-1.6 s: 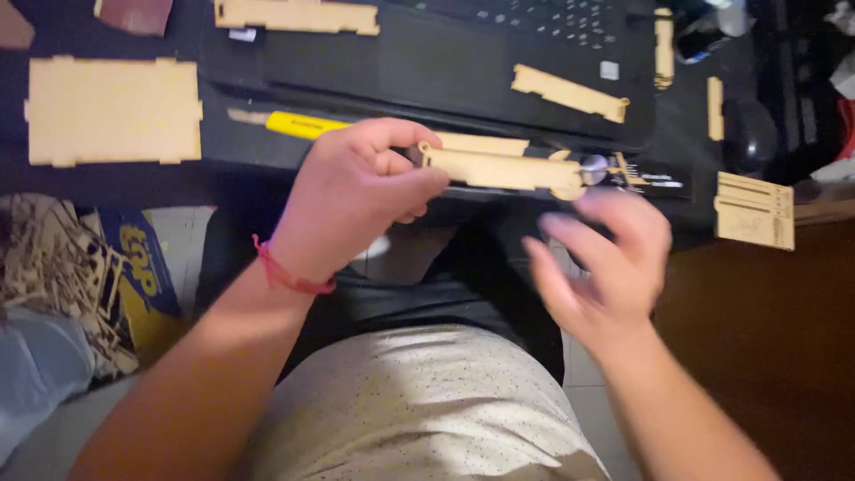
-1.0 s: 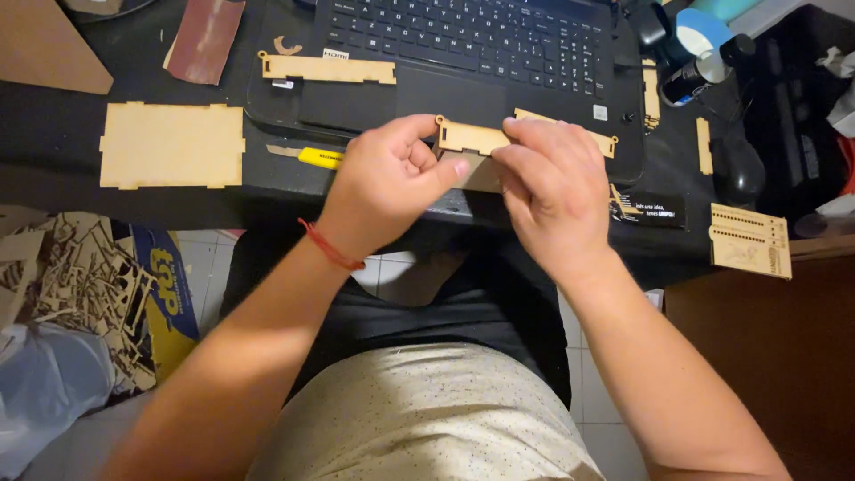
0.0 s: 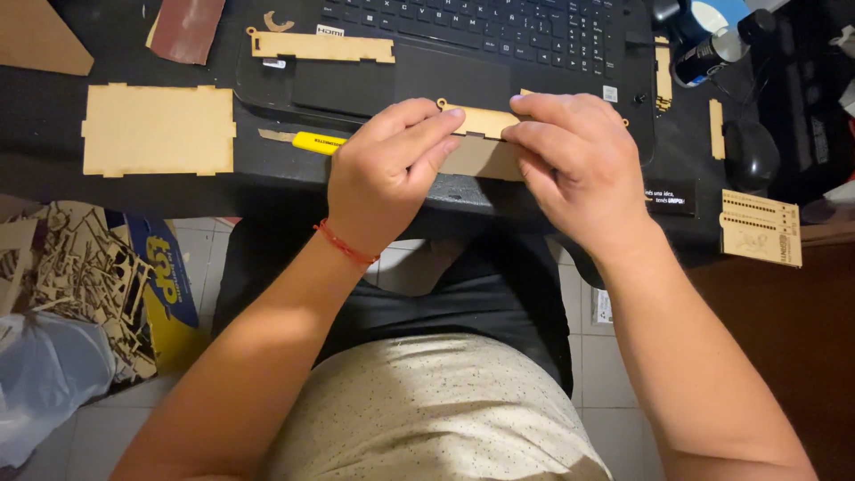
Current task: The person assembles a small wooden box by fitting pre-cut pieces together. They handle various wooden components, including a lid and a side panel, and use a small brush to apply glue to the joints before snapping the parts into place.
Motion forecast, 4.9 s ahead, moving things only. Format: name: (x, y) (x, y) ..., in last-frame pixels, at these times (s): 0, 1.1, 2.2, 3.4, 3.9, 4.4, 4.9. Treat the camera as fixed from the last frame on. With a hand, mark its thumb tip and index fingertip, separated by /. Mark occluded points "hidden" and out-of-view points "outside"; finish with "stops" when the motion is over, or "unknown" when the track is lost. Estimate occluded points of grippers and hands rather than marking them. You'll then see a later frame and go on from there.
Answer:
partly assembled wooden box: (481, 139) (485, 141) (531, 149) (539, 152) (561, 173) (504, 190) (501, 190)
left hand: (456, 137)/(463, 115) (457, 154)/(465, 122) (508, 133)/(488, 128) (536, 145)/(512, 141) (543, 165)/(526, 174) (506, 242)/(501, 238) (520, 221)/(502, 213)
right hand: (519, 140)/(508, 133) (519, 151)/(516, 156) (543, 188)/(572, 176) (548, 228)/(552, 237) (518, 239)/(516, 237) (474, 275)/(469, 249) (474, 276)/(461, 252)

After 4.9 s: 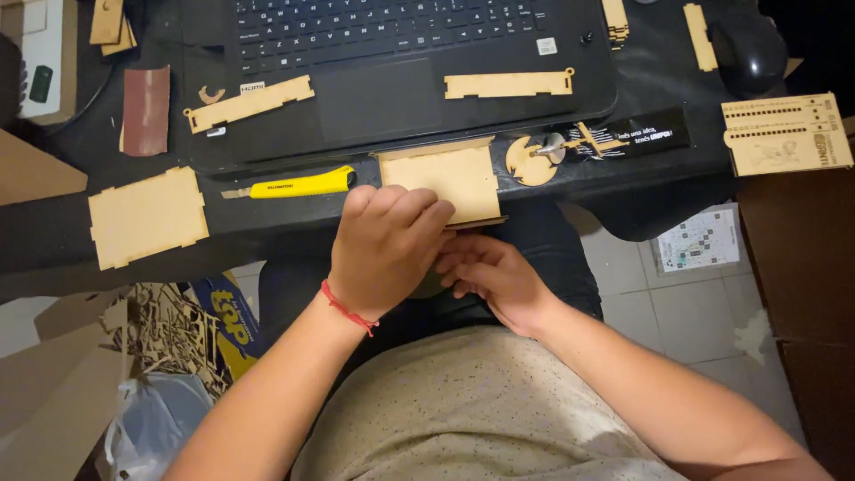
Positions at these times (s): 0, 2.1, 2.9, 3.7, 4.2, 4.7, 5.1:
short notched wooden side panel: (700, 37) hidden (639, 162) (598, 265) (636, 249) (626, 243) (599, 247)
left hand: (447, 215)/(432, 210) (312, 364)/(299, 396) (389, 334)/(412, 324) (560, 277)/(513, 253) (545, 268)/(571, 219) (536, 253)/(563, 207) (525, 264)/(498, 151)
right hand: (459, 269)/(441, 248) (707, 17)/(719, 1) (673, 131)/(677, 143) (655, 292)/(680, 236) (726, 244)/(723, 211) (734, 245)/(713, 203) (641, 322)/(654, 290)

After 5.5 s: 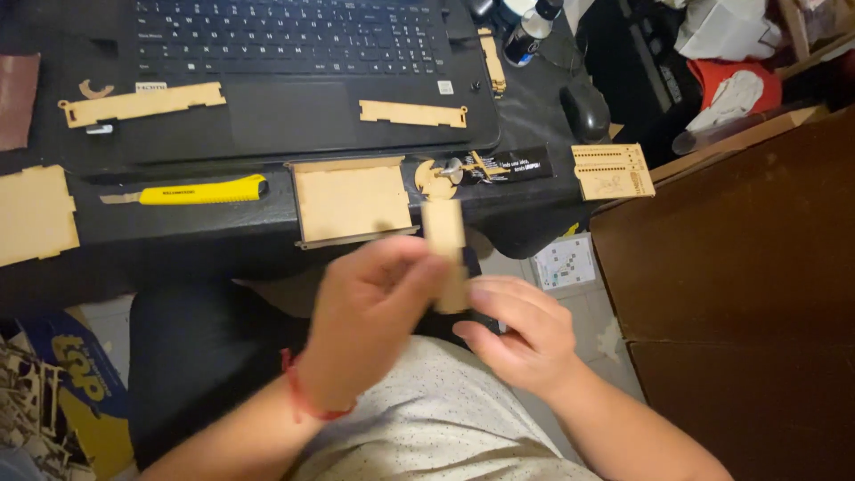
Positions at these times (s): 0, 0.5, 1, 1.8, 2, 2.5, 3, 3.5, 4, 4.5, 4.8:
short notched wooden side panel: (445, 254) (364, 283) (365, 290) (468, 274) (467, 269) (465, 250) (463, 250) (464, 251) (475, 268) (481, 268) (483, 270)
cross-shaped wooden glue applicator: (481, 166) (474, 165) (461, 214) (449, 193) (452, 187) (446, 190) (454, 181) (480, 192) (554, 250) (527, 260) (536, 273)
left hand: (444, 264)/(451, 267) (356, 284)/(366, 293) (353, 292)/(368, 299) (444, 284)/(454, 267) (437, 283)/(446, 272) (443, 266)/(443, 235) (434, 268)/(437, 258) (439, 264)/(437, 257) (464, 271)/(470, 288) (468, 274)/(473, 290) (469, 278)/(471, 292)
right hand: (458, 324)/(471, 298) (486, 187)/(488, 160) (484, 218)/(478, 211) (475, 195)/(473, 192) (478, 188)/(475, 186) (467, 190)/(466, 188) (473, 183)/(468, 192) (503, 194)/(498, 202) (590, 261)/(592, 246) (559, 276)/(554, 267) (562, 290)/(560, 286)

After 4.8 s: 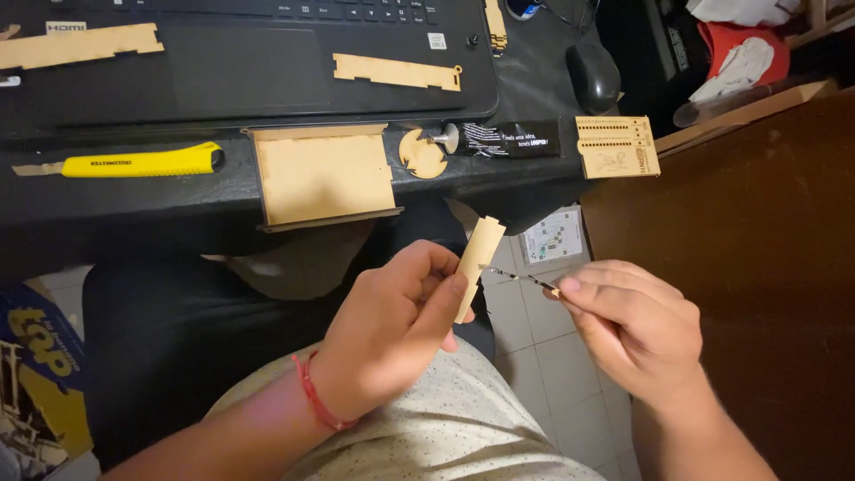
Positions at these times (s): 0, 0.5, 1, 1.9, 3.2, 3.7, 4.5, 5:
short notched wooden side panel: (476, 269) (475, 274) (476, 276) (446, 269) (460, 228) stops
cross-shaped wooden glue applicator: (541, 285) (542, 266) (544, 269) (477, 189) (454, 156) (455, 151) (435, 136) (432, 135)
left hand: (459, 279)/(461, 292) (458, 286)/(457, 299) (456, 286)/(461, 303) (425, 269)/(423, 273) (447, 236)/(449, 231) (441, 236)/(444, 234) (438, 235)/(440, 235) (436, 239)/(435, 243)
right hand: (564, 294)/(563, 290) (573, 270)/(573, 264) (567, 289)/(561, 285) (505, 189)/(499, 175) (469, 164)/(472, 178) (478, 156)/(478, 175) (457, 125)/(457, 136) (445, 126)/(488, 140)

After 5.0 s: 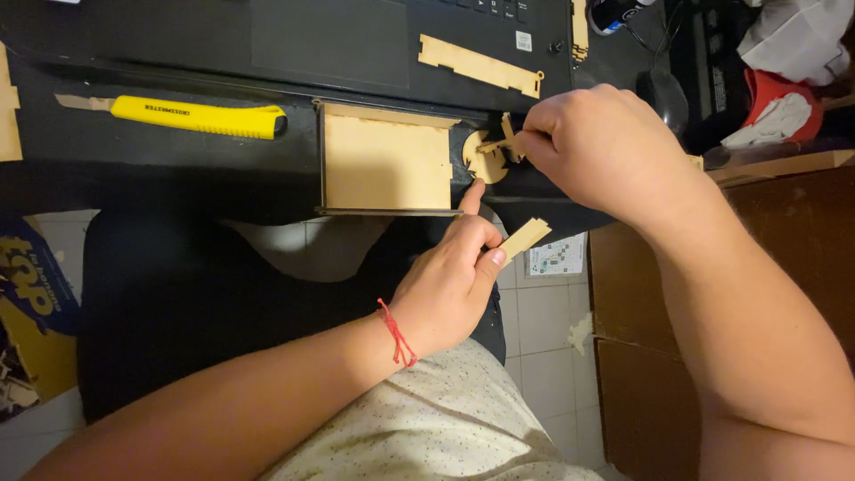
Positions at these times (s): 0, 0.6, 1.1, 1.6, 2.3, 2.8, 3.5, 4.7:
short notched wooden side panel: (518, 242) (527, 256) (510, 274) (535, 281) (534, 285) (534, 285) (526, 287) (495, 283)
cross-shaped wooden glue applicator: (506, 142) (523, 148) (698, 166) (645, 287) (620, 277) (600, 289) (589, 302) (572, 171)
left hand: (495, 252)/(492, 255) (505, 267)/(495, 268) (495, 283)/(489, 296) (523, 300)/(514, 308) (523, 307)/(515, 311) (522, 306)/(512, 314) (514, 304)/(505, 308) (486, 290)/(484, 296)
right hand: (522, 136)/(566, 159) (544, 142)/(566, 173) (722, 175)/(715, 212) (670, 307)/(668, 287) (642, 286)/(641, 273) (628, 299)/(622, 287) (605, 308)/(599, 297) (565, 178)/(566, 177)

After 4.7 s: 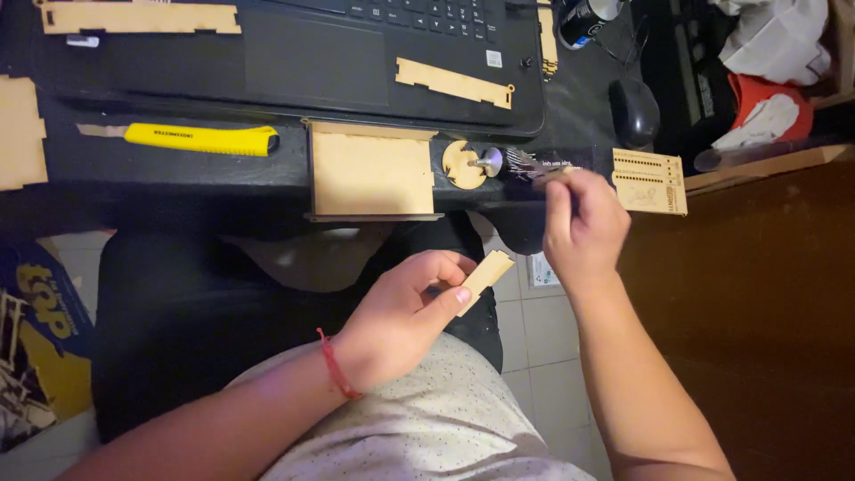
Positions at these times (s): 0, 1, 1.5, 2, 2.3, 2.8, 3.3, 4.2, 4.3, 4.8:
short notched wooden side panel: (481, 281) (467, 280) (470, 281) (464, 279) (462, 278) (456, 279) (486, 238) (554, 213) (562, 210) (649, 194)
cross-shaped wooden glue applicator: (550, 175) (498, 194) (502, 197) (493, 198) (493, 198) (509, 178) (780, 121) outside outside (743, 333)
left hand: (472, 288)/(471, 294) (448, 287)/(450, 295) (448, 288)/(452, 296) (445, 286)/(448, 294) (443, 287)/(444, 293) (437, 291)/(435, 292) (480, 261)/(479, 266) unknown
right hand: (544, 182)/(546, 181) (501, 210)/(496, 214) (506, 216)/(507, 212) (503, 208)/(506, 203) (502, 208)/(506, 204) (520, 188)/(522, 184) (798, 165)/(816, 165) outside outside (771, 359)/(794, 378)

